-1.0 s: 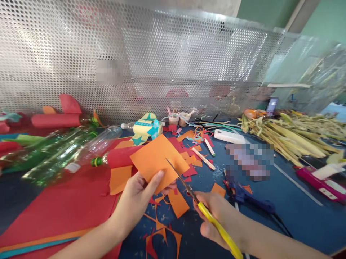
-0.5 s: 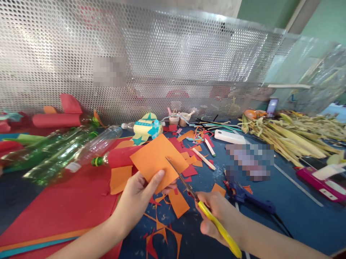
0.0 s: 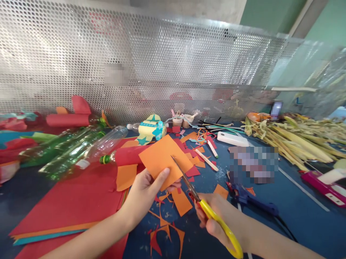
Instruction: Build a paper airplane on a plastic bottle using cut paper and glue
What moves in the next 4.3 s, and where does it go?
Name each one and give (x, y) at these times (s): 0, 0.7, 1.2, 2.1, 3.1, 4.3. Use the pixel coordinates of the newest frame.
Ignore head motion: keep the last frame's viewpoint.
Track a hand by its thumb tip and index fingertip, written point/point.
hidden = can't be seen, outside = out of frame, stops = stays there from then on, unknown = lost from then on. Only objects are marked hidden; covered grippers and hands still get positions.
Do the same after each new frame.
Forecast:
scissors with yellow and red handles: (201, 204) (202, 204) (201, 202) (201, 201) (201, 198) (200, 168)
wide orange paper rectangle: (165, 161) (172, 168) (172, 168) (174, 178) (176, 181) (165, 164)
long orange paper strip: hidden hidden hidden hidden (190, 166) (188, 159)
left hand: (172, 169)/(174, 173) (180, 177)/(183, 186) (178, 176)/(181, 184) (184, 184)/(188, 199) (188, 188)/(191, 201) (174, 170)/(172, 164)
right hand: (208, 224)/(208, 219) (208, 226)/(201, 220) (201, 221)/(206, 217) (207, 226)/(195, 218) (203, 215)/(190, 218) (203, 173)/(205, 171)

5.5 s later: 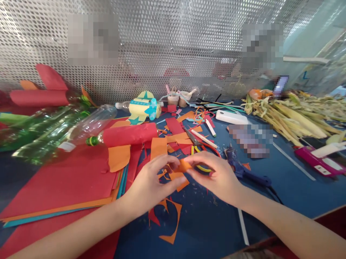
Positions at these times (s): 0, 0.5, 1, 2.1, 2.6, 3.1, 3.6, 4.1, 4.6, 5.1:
wide orange paper rectangle: (159, 147) (159, 147) (159, 147) (159, 147) (159, 147) (159, 147) (161, 149) (174, 154) (204, 198) (207, 197)
long orange paper strip: (184, 165) (194, 193) (210, 195) (210, 208) (210, 208) (211, 187) (181, 149) (181, 150) stops
small orange paper piece with rounded end: (180, 181) (180, 181) (180, 181) (183, 171) stops
left hand: (183, 177)/(180, 168) (183, 178)/(181, 166) (173, 199)/(180, 193) (180, 214)/(188, 191) (181, 211)/(191, 191) (178, 207)/(187, 186) (159, 161)/(158, 151) (158, 166)/(164, 155) (176, 201)/(184, 192) (179, 207)/(188, 189)
right hand: (190, 169)/(184, 163) (187, 173)/(186, 161) (196, 175)/(195, 175) (196, 185)/(198, 182) (196, 185)/(198, 184) (201, 164)/(201, 164) (195, 150)/(184, 147) (188, 164)/(192, 156) (202, 182)/(200, 182) (205, 184)/(200, 185)

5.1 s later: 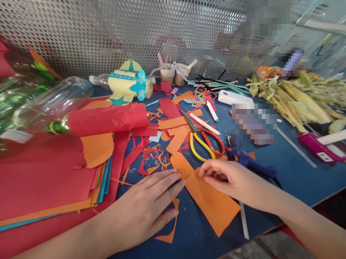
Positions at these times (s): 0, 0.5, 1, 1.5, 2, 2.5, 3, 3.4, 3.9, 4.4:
wide orange paper rectangle: (212, 201) (211, 202) (212, 204) (211, 203) (212, 201) (212, 201) (212, 202) (210, 201) (209, 200) (211, 214)
left hand: (175, 207)/(185, 184) (176, 204)/(186, 184) (175, 204)/(187, 184) (176, 202)/(183, 187) (173, 203)/(188, 184) (176, 203)/(189, 184) (176, 203)/(189, 184) (176, 205)/(189, 185) (175, 203)/(189, 182) (206, 169)/(210, 172)
right hand: (206, 178)/(200, 180) (206, 178)/(198, 179) (207, 180)/(200, 181) (207, 179)/(200, 181) (207, 179)/(200, 178) (199, 171)/(200, 172) (201, 172)/(200, 173) (201, 173)/(200, 174) (201, 173)/(201, 174) (204, 169)/(207, 173)

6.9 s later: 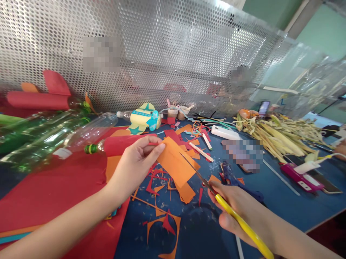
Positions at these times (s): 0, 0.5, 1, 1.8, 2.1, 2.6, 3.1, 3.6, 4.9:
scissors with yellow and red handles: (217, 197) (217, 197) (216, 196) (209, 192) (208, 192) (207, 193) (205, 192) (203, 190) (197, 158)
wide orange paper rectangle: (177, 162) (177, 161) (175, 161) (178, 170) (178, 171) (179, 175) (183, 181) (180, 179) (217, 210)
left hand: (167, 145)/(163, 147) (166, 144)/(163, 146) (175, 158)/(171, 148) (179, 167)/(177, 164) (179, 167)/(175, 166) (175, 158)/(177, 165) (181, 162)/(179, 175) (181, 163)/(180, 172) (187, 205)/(194, 191)
right hand: (214, 219)/(213, 208) (213, 216)/(219, 209) (215, 216)/(220, 207) (211, 209)/(210, 205) (206, 208)/(207, 204) (204, 208)/(209, 204) (203, 210)/(188, 194) (197, 201)/(199, 201) (210, 190)/(207, 193)

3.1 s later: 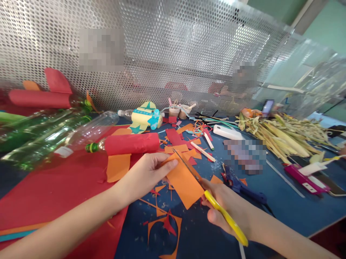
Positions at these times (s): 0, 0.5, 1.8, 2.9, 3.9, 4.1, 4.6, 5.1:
scissors with yellow and red handles: (207, 194) (205, 191) (198, 158) stops
wide orange paper rectangle: (184, 181) (182, 180) (219, 212) (214, 217) (212, 214) (210, 212) (210, 212) (211, 216)
left hand: (183, 163)/(181, 175) (182, 163)/(182, 172) (188, 206)/(196, 191) (187, 197)/(195, 196) (189, 204)/(198, 204) stops
right hand: (206, 213)/(190, 195) (199, 203)/(201, 202) (212, 191)/(209, 194) (206, 198)/(199, 198) (204, 193)/(199, 194) (204, 193)/(199, 195) (208, 188)/(207, 191) (212, 207)/(212, 205)

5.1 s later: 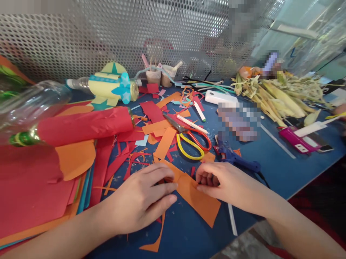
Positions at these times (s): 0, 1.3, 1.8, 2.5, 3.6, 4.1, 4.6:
scissors with yellow and red handles: (185, 134) (198, 168) (200, 176) (203, 188) hidden (199, 184) (197, 181)
wide orange paper rectangle: (198, 199) (153, 149) (147, 147) (144, 141) (142, 140) (140, 140) (141, 145)
small orange paper piece with rounded end: (173, 171) (169, 182) stops
left hand: (171, 194)/(183, 192) (146, 146)/(147, 148) (138, 142)/(139, 148) (134, 138)/(135, 142) (133, 136)/(134, 141) (132, 136)/(134, 139) (142, 144)/(145, 137)
right hand: (200, 187)/(200, 187) (209, 204)/(203, 186) unknown

